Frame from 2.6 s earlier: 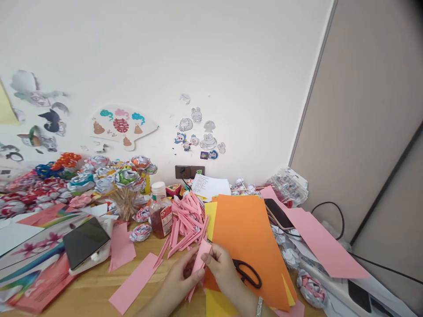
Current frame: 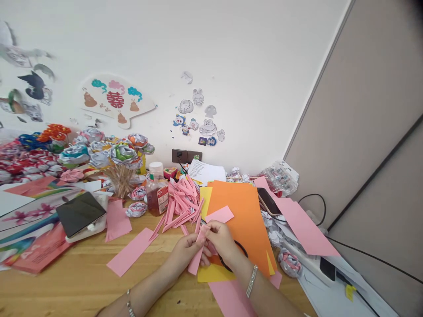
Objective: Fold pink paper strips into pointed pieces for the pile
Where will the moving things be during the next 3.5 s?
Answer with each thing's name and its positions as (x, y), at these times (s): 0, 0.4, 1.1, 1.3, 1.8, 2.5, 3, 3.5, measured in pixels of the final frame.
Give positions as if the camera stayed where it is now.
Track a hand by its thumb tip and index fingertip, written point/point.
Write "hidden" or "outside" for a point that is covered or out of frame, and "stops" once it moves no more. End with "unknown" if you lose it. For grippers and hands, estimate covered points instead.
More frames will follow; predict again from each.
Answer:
pink paper strip with creases: (198, 253) (198, 255) (211, 235) (210, 236) (204, 243) (201, 238) (207, 243) (214, 247)
left hand: (208, 235)/(209, 249) (210, 238)/(209, 252) (207, 235)/(210, 252) (208, 236)/(207, 251) (200, 238)/(198, 247) (202, 241)/(199, 242) (207, 234)/(208, 236) (209, 229)/(211, 231)
right hand: (203, 227)/(205, 235) (200, 230)/(206, 238) (216, 217)/(223, 226) (216, 217)/(221, 226) (214, 225)/(220, 234) (206, 225)/(206, 231) (154, 299)/(160, 291) (175, 269)/(178, 272)

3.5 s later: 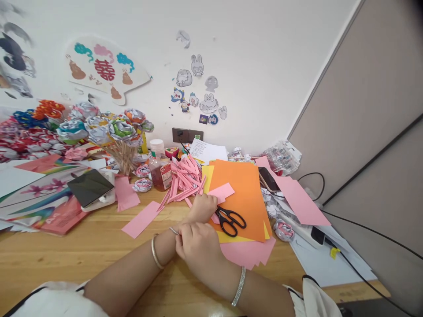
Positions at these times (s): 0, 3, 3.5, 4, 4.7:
pink paper strip with creases: (215, 217) hidden (198, 220) (199, 216) (210, 209)
right hand: (181, 233)/(183, 236) (191, 213)/(191, 213) (203, 213)/(201, 215) (215, 196)/(214, 206) (215, 196)/(212, 195)

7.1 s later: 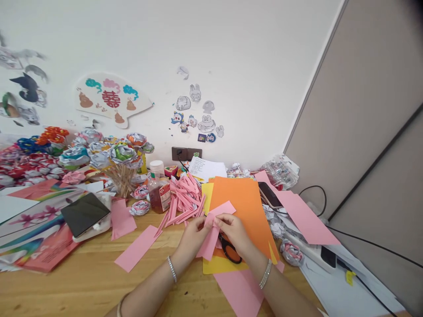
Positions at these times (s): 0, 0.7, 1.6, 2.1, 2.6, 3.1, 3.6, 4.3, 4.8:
pink paper strip with creases: (210, 240) (209, 241) (207, 237) (216, 242) (219, 243) (219, 244) (219, 244) (216, 244) (215, 243)
right hand: (216, 219)/(212, 225) (216, 218)/(218, 227) (216, 221)/(212, 216) (216, 221)/(209, 218) (217, 220)/(211, 219) (214, 223)/(211, 220) (215, 221)/(218, 226) (212, 224)/(217, 232) (213, 221)/(212, 228)

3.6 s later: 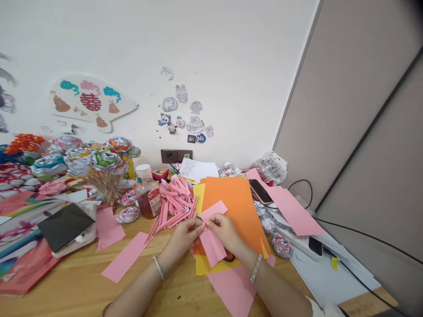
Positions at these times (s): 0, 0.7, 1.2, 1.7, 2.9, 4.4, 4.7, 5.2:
left hand: (207, 225)/(205, 232) (203, 223)/(207, 222) (200, 225)/(205, 221) (201, 224)/(203, 228) (202, 225)/(202, 230) (205, 225)/(200, 235) stops
right hand: (207, 222)/(210, 227) (204, 225)/(210, 233) (204, 223)/(204, 230) (204, 223)/(201, 229) (203, 225)/(205, 232) (205, 226)/(205, 231) (203, 228)/(205, 232) (204, 226)/(211, 232)

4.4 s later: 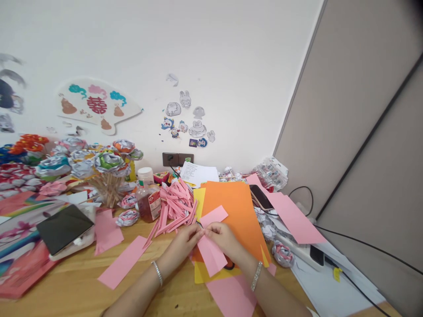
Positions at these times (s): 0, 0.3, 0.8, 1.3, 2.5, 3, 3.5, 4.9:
pink paper strip with creases: (211, 253) (211, 255) (212, 253) (206, 238) (200, 237) (200, 236) (201, 241) (198, 242)
left hand: (205, 230)/(199, 241) (204, 231)/(199, 243) (205, 231)/(199, 243) (199, 223)/(192, 235) (203, 230)/(201, 241) (204, 228)/(202, 238) (205, 227)/(206, 238) (205, 230)/(204, 235)
right hand: (205, 231)/(205, 237) (203, 233)/(204, 238) (204, 231)/(211, 237) (205, 231)/(215, 237) (211, 222)/(208, 232) (207, 226)/(208, 234) (207, 228)/(213, 237) (206, 229)/(213, 241)

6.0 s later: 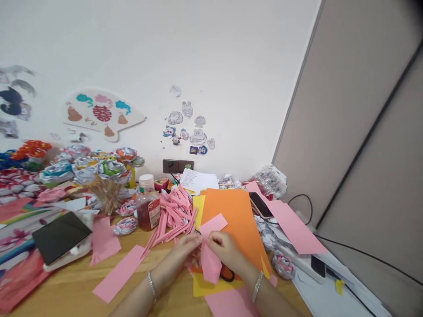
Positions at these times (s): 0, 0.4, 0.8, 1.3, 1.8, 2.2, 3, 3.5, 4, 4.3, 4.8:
pink paper strip with creases: (210, 261) (211, 260) (213, 263) (212, 263) (215, 263) (214, 266) (212, 270) (211, 268) (210, 264) (205, 261) (204, 259)
left hand: (204, 238)/(205, 247) (204, 236)/(207, 245) (206, 238)/(208, 247) (209, 246)/(209, 245) (210, 242)/(209, 252) (211, 244)/(208, 253) (211, 253)/(201, 257) (213, 251)/(204, 258) (209, 245)/(203, 253) (205, 244)/(200, 255) (202, 242)/(199, 253)
right hand: (207, 241)/(216, 248) (207, 235)/(214, 244) (207, 237)/(215, 247) (208, 235)/(214, 244) (208, 238)/(215, 246) (207, 238)/(214, 247) (204, 241)/(214, 251) (205, 243)/(210, 253) (205, 243)/(208, 253) (205, 244)/(210, 248) (206, 242)/(208, 246)

